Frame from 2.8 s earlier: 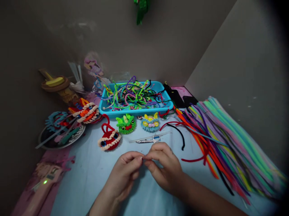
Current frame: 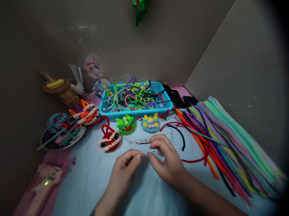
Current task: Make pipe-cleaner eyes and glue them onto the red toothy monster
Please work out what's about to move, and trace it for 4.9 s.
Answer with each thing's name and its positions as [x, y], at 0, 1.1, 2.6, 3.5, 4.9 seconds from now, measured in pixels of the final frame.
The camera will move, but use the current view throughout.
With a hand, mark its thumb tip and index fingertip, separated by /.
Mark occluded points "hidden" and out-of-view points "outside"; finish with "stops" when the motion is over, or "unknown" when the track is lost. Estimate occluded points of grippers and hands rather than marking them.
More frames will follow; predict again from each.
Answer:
left hand: [142, 154]/[144, 158] [121, 147]/[123, 141] [145, 157]/[143, 164] [144, 155]/[142, 163] [144, 154]/[145, 161]
right hand: [152, 151]/[150, 150] [148, 147]/[144, 147] [148, 157]/[146, 162] [148, 157]/[143, 160] [148, 158]/[143, 161]

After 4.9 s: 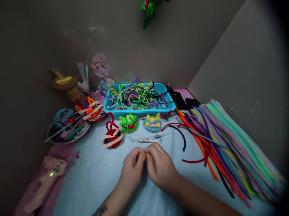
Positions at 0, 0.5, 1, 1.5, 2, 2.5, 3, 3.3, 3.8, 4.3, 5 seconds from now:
left hand: [146, 151]/[146, 159] [145, 150]/[146, 161] [141, 147]/[140, 153] [142, 151]/[144, 151] [126, 138]/[139, 135] [126, 146]/[141, 135] [146, 152]/[148, 158] [145, 150]/[145, 159] [143, 152]/[145, 158] [143, 155]/[148, 159] [143, 155]/[147, 161]
right hand: [150, 155]/[145, 158] [150, 154]/[147, 159] [177, 132]/[178, 136] [169, 135]/[172, 140] [157, 149]/[153, 149] [147, 155]/[144, 159] [151, 156]/[148, 157] [149, 155]/[146, 155] [149, 155]/[144, 155] [149, 157]/[142, 154] [151, 157]/[144, 154]

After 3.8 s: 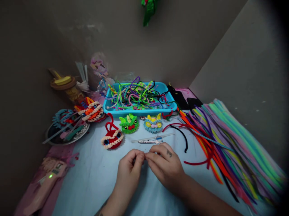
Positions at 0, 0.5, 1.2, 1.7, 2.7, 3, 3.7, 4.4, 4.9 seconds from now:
left hand: [143, 154]/[145, 160] [143, 158]/[148, 161] [143, 157]/[148, 164] [142, 162]/[147, 163] [142, 161]/[150, 161] [144, 156]/[147, 159] [143, 159]/[148, 162] [141, 154]/[145, 160] [137, 153]/[141, 159]
right hand: [150, 158]/[144, 157] [150, 160]/[143, 156] [152, 160]/[145, 157] [149, 160]/[142, 159] [154, 159]/[147, 162] [152, 158]/[144, 156] [149, 158]/[142, 160] [150, 155]/[146, 161] [155, 149]/[151, 151]

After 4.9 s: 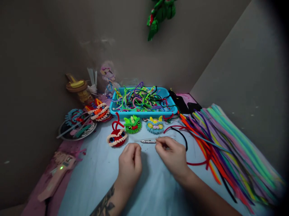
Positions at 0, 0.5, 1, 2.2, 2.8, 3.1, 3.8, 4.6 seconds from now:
tiny craft eye piece: hidden [144, 148] [144, 149] [145, 157] [145, 156] [146, 155] [147, 153] [149, 156]
left hand: [139, 148]/[143, 154] [143, 150]/[146, 152] [142, 148]/[144, 156] [145, 159]/[151, 159] [141, 150]/[145, 155] [137, 143]/[139, 152] [146, 148]/[149, 158] [148, 156]/[156, 158]
right hand: [156, 145]/[152, 147] [150, 151]/[143, 149] [149, 152]/[142, 150] [150, 159]/[148, 164] [153, 159]/[149, 162] [183, 144]/[184, 152] [153, 152]/[150, 152] [155, 156]/[150, 156]

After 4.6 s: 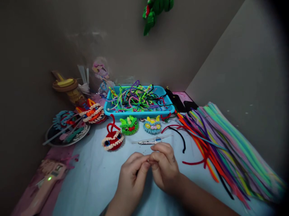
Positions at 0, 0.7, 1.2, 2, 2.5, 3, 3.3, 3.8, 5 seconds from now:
tiny craft eye piece: [149, 161] [150, 165] [146, 162] [145, 159] [145, 164] [148, 164] [148, 162] [146, 160] [142, 153]
left hand: [148, 162]/[156, 163] [145, 168]/[152, 169] [142, 161]/[145, 166] [142, 161]/[146, 161] [144, 164]/[146, 166] [143, 164]/[149, 166] [142, 165]/[150, 164] [140, 157]/[143, 162] [142, 151]/[143, 156]
right hand: [155, 160]/[150, 161] [154, 165]/[151, 169] [154, 162]/[146, 161] [149, 159]/[147, 164] [152, 164]/[147, 168] [151, 164]/[150, 171] [153, 164]/[150, 169] [152, 164]/[150, 169] [154, 150]/[150, 147]

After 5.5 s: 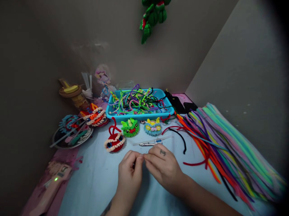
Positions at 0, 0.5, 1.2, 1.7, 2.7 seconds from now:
tiny craft eye piece: [143, 156] [140, 156] [135, 157] [137, 157] [148, 161]
left hand: [142, 155]/[144, 165] [144, 156]/[145, 166] [136, 157]/[138, 160] [139, 155]/[140, 160] [146, 163]/[152, 161]
right hand: [147, 160]/[142, 164] [151, 158]/[148, 166] [173, 134]/[173, 130] [163, 142]/[162, 144] [153, 160]/[149, 166]

